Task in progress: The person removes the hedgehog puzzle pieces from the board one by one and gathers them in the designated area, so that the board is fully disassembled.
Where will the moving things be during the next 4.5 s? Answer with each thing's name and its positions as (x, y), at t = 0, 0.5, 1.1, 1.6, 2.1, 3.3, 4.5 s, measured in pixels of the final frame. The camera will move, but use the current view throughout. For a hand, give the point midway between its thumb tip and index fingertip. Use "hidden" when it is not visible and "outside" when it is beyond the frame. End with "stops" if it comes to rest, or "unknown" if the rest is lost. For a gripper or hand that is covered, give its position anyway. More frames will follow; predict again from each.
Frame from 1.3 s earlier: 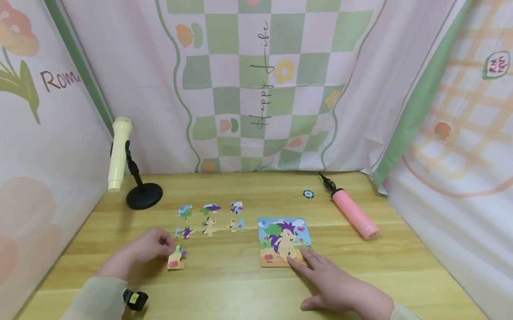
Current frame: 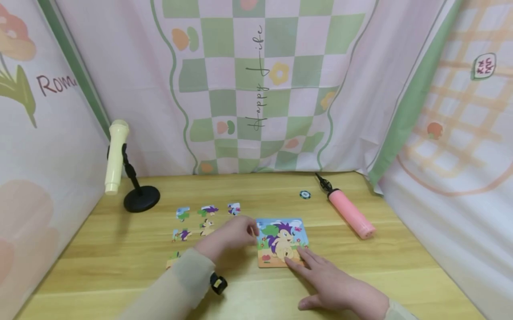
tan hedgehog belly puzzle piece: (283, 258) (283, 258) (284, 256) (285, 255) (286, 254) (257, 234) (207, 251)
left hand: (268, 240) (289, 255) (292, 255) (292, 255) (292, 254) (262, 229) (213, 242)

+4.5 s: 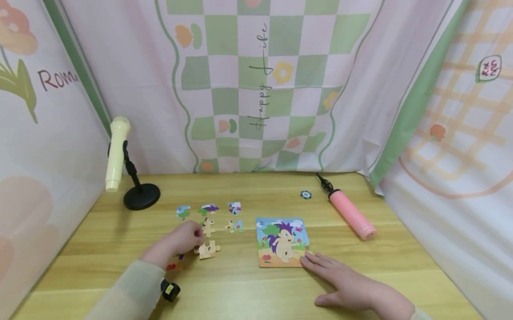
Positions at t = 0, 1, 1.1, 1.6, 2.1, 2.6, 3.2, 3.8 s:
left hand: (213, 241) (220, 231) (222, 227) (246, 215) (279, 225) (298, 245) (308, 253) (308, 254)

